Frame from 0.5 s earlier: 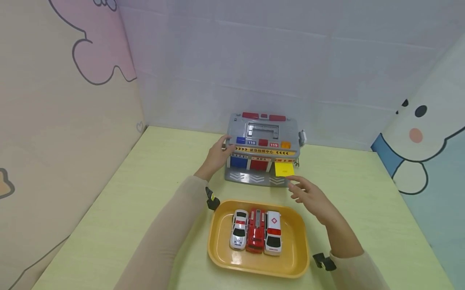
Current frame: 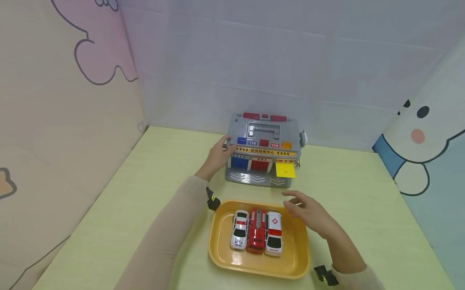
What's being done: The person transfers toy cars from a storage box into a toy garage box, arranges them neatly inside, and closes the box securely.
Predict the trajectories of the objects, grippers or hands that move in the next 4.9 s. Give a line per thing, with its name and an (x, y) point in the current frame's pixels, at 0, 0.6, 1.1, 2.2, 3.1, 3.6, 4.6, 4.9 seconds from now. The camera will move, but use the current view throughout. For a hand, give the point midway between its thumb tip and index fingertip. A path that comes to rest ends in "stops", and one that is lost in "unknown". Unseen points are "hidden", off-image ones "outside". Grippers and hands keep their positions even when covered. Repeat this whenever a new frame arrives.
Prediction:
white toy ambulance: (274, 234) (274, 234) (274, 234) (273, 236) (278, 231) (284, 224) (294, 209) (294, 206)
right hand: (281, 199) (275, 212) (272, 221) (266, 227) (272, 219) (278, 212) (291, 196) (293, 194)

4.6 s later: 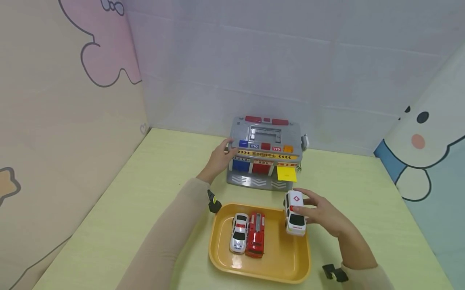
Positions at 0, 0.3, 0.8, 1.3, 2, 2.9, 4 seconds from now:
white toy ambulance: (295, 212) (295, 209) (298, 203) (299, 199) (293, 194) (284, 194) (282, 192)
right hand: (292, 199) (294, 197) (296, 192) (298, 187) (292, 183) (284, 180) (283, 177)

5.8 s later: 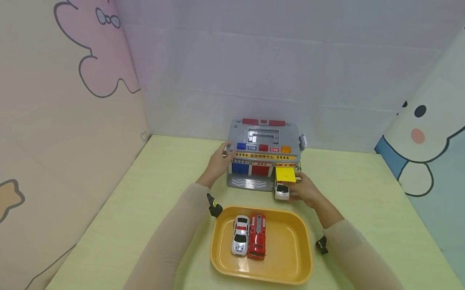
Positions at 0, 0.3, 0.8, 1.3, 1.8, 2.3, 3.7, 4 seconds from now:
right hand: (285, 179) (287, 179) (289, 179) (286, 183) (285, 182) (285, 181) (285, 160) (284, 160)

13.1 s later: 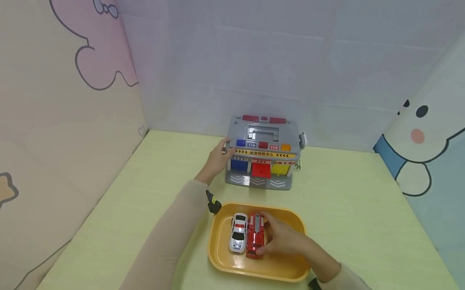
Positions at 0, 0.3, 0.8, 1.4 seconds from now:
red toy fire truck: (255, 235) (256, 233) (258, 232) (261, 228)

